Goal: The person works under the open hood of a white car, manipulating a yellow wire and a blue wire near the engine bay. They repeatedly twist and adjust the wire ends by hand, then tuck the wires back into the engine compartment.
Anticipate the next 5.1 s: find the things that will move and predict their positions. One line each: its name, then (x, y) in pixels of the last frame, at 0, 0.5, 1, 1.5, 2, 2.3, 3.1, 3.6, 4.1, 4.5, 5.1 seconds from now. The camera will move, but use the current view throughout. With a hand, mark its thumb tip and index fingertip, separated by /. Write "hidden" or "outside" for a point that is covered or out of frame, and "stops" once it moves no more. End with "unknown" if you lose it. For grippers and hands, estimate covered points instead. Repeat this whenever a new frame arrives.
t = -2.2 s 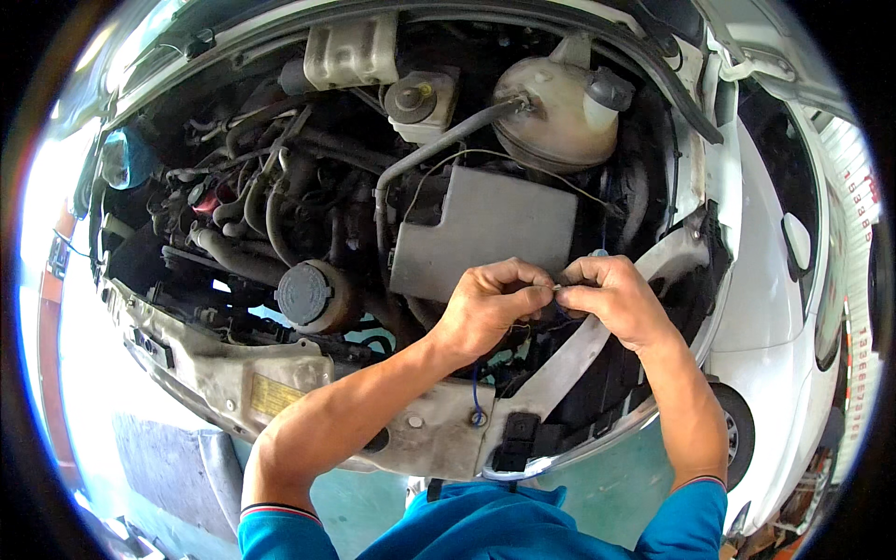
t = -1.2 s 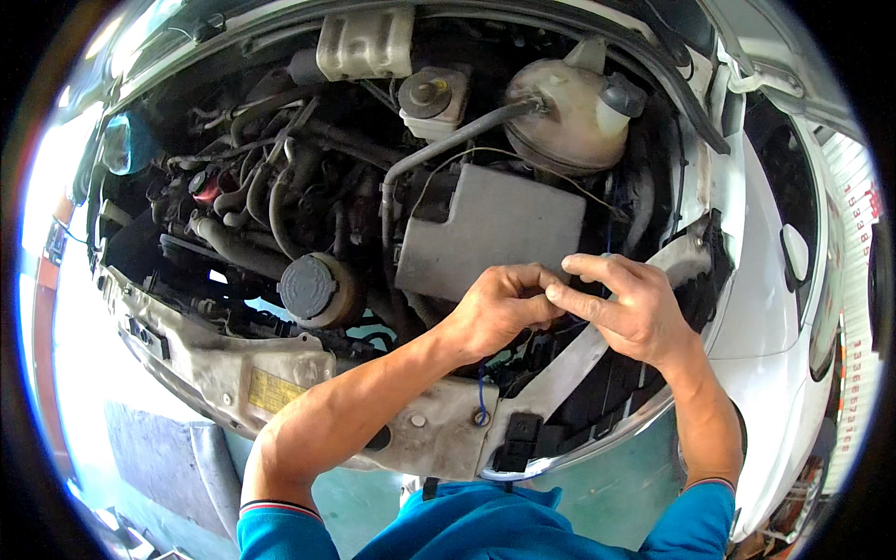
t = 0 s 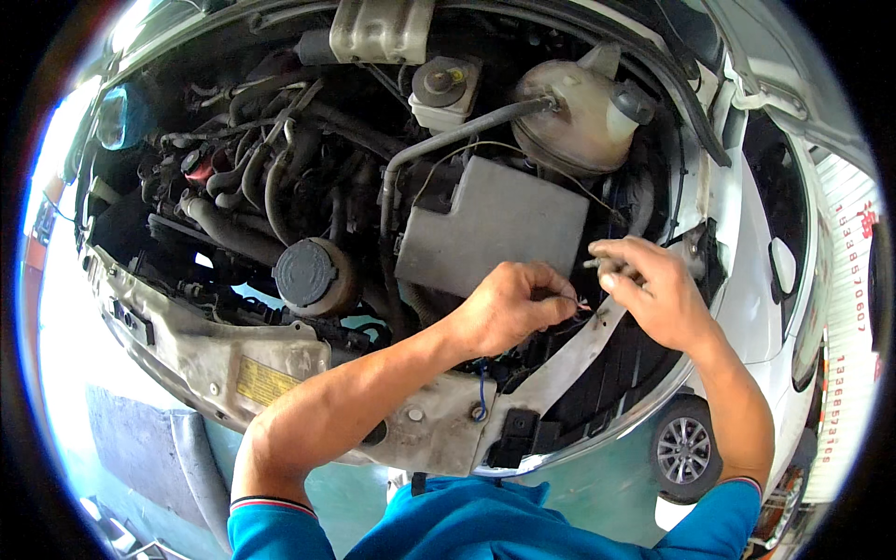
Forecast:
right hand: (602, 285)/(588, 271) (592, 319)/(590, 306) (600, 305)/(596, 276) (586, 305)/(596, 314) (592, 313)/(591, 301) (585, 304)/(586, 309) (598, 303)/(586, 285) (585, 300)/(588, 305) (584, 300)/(587, 303) (596, 304)/(590, 282) (586, 303)/(594, 292)

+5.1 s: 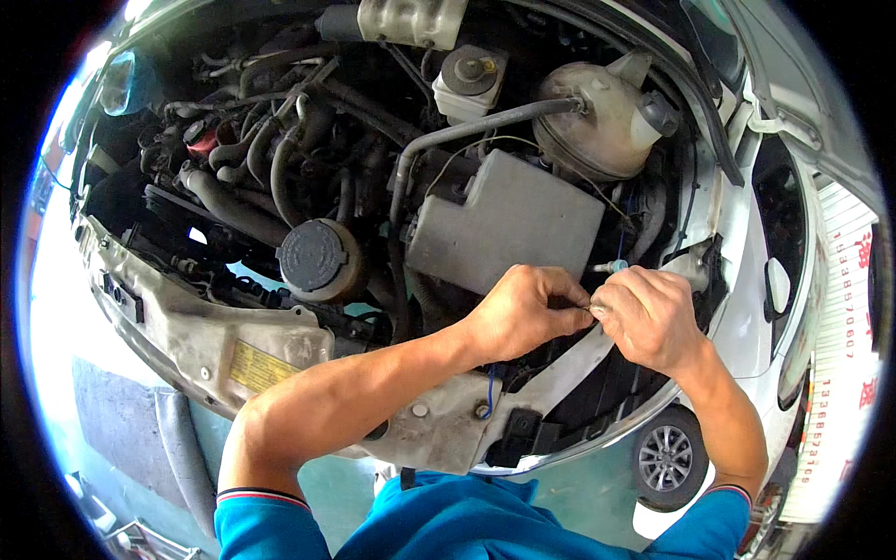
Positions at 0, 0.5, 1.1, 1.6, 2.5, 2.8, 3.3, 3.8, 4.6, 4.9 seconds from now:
yellow wire: (591, 309) (584, 308) (585, 307) (569, 299) (554, 298) (553, 299) (552, 302) (548, 311) (533, 310) (545, 311)
blue wire: hidden hidden hidden (574, 301) (565, 300) (566, 302) (564, 303) (558, 311) stops
left hand: (584, 319)/(581, 311) (581, 318)/(574, 309) (580, 314)/(576, 306) (559, 308)/(559, 291) (548, 303)/(556, 278) (547, 302)/(553, 285) (551, 301)/(549, 295) (546, 320)/(538, 305) (539, 327)/(532, 315) (545, 314)/(539, 310)
right hand: (598, 307)/(607, 297) (589, 300)/(599, 319) (597, 303)/(608, 300) (570, 318)/(580, 281) (562, 311)/(571, 295) (562, 311)/(569, 301) (561, 313)/(564, 302) (557, 320)/(564, 309) stops

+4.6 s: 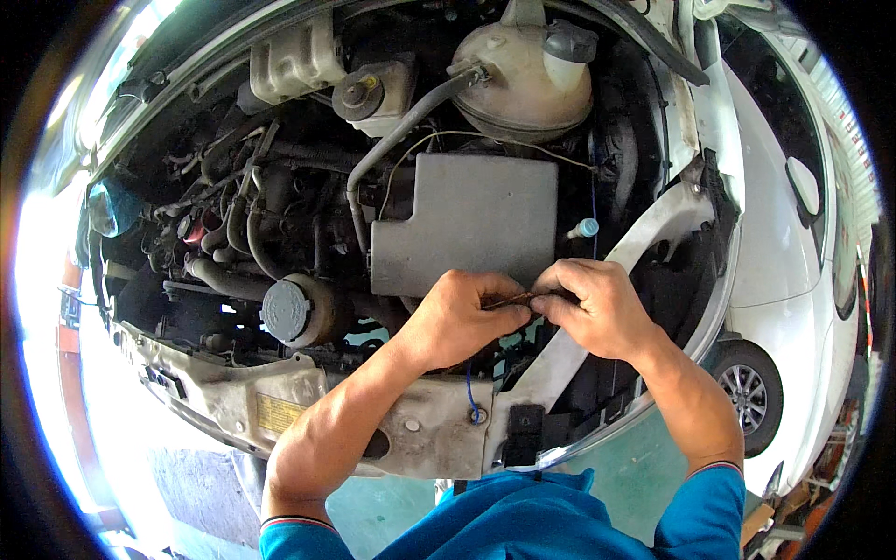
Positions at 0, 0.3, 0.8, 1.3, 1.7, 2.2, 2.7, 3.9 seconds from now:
yellow wire: (511, 300) (522, 298) (519, 297) (532, 292) (518, 304) (523, 307) (520, 301) (495, 304)
left hand: (521, 315)/(516, 303) (522, 302)/(521, 297) (519, 307)/(520, 285) (510, 304)/(523, 288) (520, 290)/(517, 307) (517, 314)/(506, 303) (517, 309)/(514, 294) (514, 278)/(514, 299)

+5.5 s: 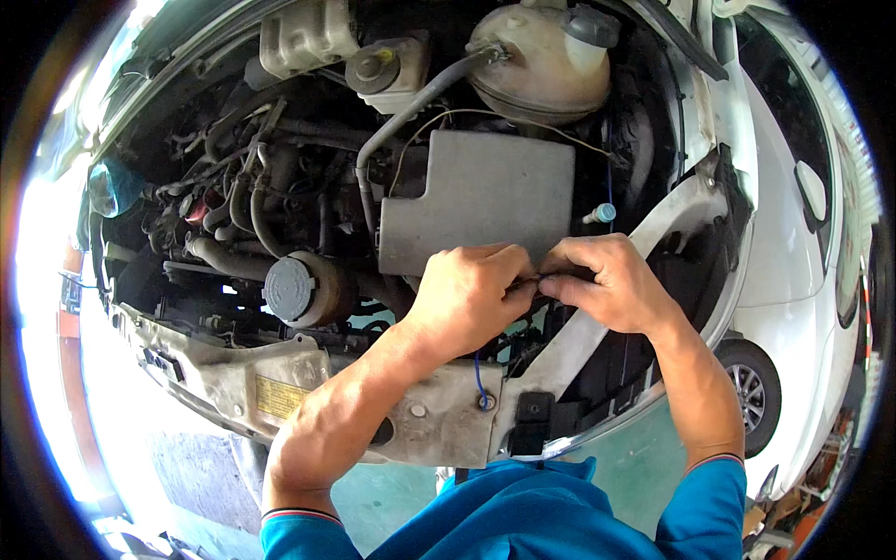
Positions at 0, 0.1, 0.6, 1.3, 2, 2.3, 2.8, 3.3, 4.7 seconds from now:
yellow wire: (531, 280) (516, 281) (536, 278) (516, 284) (494, 297) (528, 295) (526, 289) (531, 282) (510, 282)
blue wire: (546, 274) (546, 272) (546, 277) (542, 277) (538, 287) (536, 294) (535, 288) (541, 280) (533, 281)
left hand: (525, 290)/(519, 268) (534, 294)/(526, 272) (539, 286)/(528, 293) (531, 299)/(517, 288) (521, 274)/(523, 301) (524, 285)/(517, 296) (524, 289)/(521, 282) (527, 279)/(524, 270) (518, 292)/(502, 285)

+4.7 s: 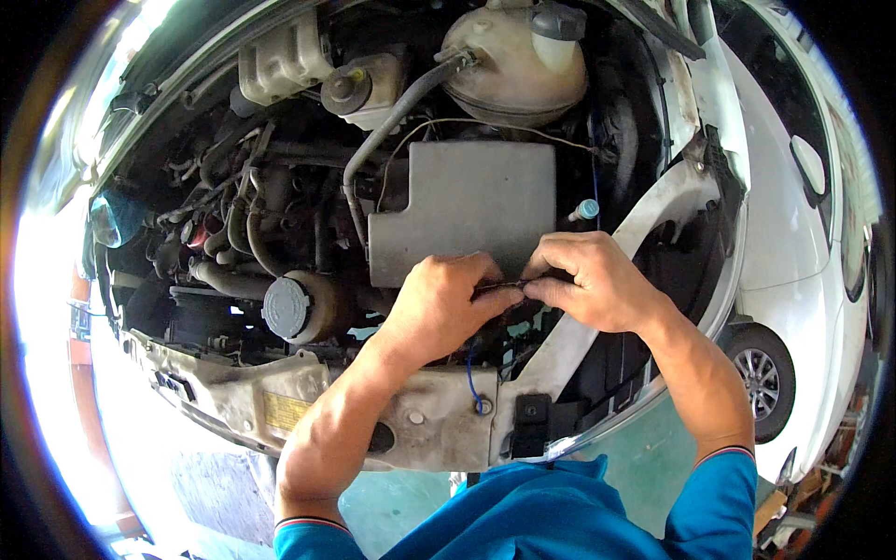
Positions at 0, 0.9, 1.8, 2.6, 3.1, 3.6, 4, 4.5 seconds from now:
yellow wire: (501, 286) (508, 296) (526, 291) (524, 288) (528, 289) (516, 295) (507, 294) (526, 282)
blue wire: (524, 283) (523, 288) (532, 287) (532, 286) (537, 286) (547, 284) (555, 282) (565, 279)
left hand: (510, 295)/(494, 289) (510, 277)/(503, 312) (521, 297)/(514, 290) (520, 293)/(513, 297) (522, 296)/(499, 295) (514, 276)/(512, 273) (510, 267)/(506, 259) (509, 275)/(508, 260)
right hand: (534, 290)/(541, 277) (533, 293)/(539, 281) (536, 296)/(542, 281) (540, 296)/(544, 280) (536, 294)/(539, 275) (536, 325)/(533, 310) (524, 323)/(525, 314) (586, 269)/(580, 257)

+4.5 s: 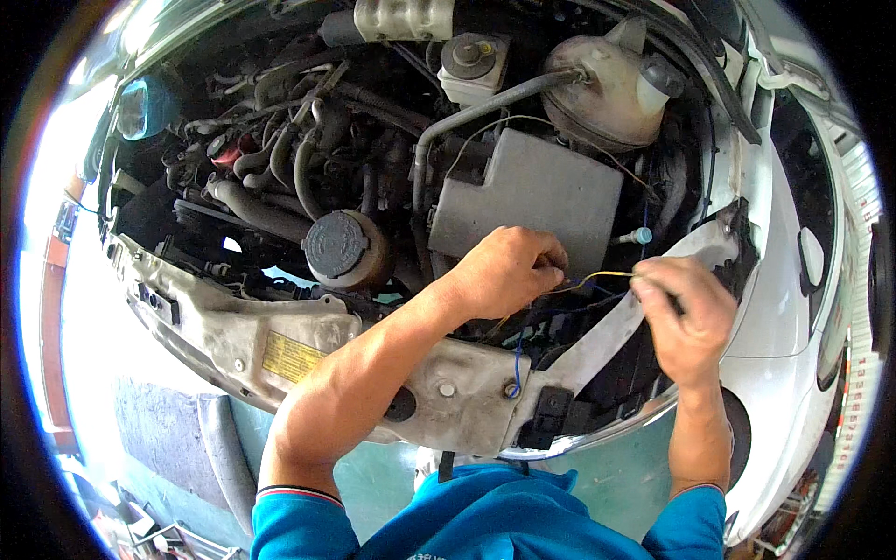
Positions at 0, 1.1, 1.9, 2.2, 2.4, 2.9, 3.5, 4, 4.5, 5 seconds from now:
yellow wire: (578, 283) (561, 291) (566, 309) (551, 304) (556, 302) (606, 276) (616, 271) (633, 269) (640, 273) (645, 283)
blue wire: (603, 291) (583, 294) (609, 271) (609, 262) (609, 269) (614, 267) (623, 263) (636, 266) (642, 272) (642, 283)
left hand: (556, 274)/(555, 261) (566, 271)/(563, 265) (595, 272)/(590, 271) (592, 265)/(592, 258) (601, 264)/(598, 259) (603, 266)/(602, 259) (617, 267)/(613, 261) (634, 270)/(626, 268) (636, 272)/(632, 273) (639, 290)/(631, 283)
right hand: (641, 283)/(644, 270) (611, 313)/(608, 300) (620, 279)/(622, 269) (622, 275)/(621, 262) (616, 282)/(620, 264) (618, 278)/(628, 255) (623, 279)/(628, 251) (646, 276)/(647, 256) (653, 274)/(657, 266) (666, 270)/(656, 291)

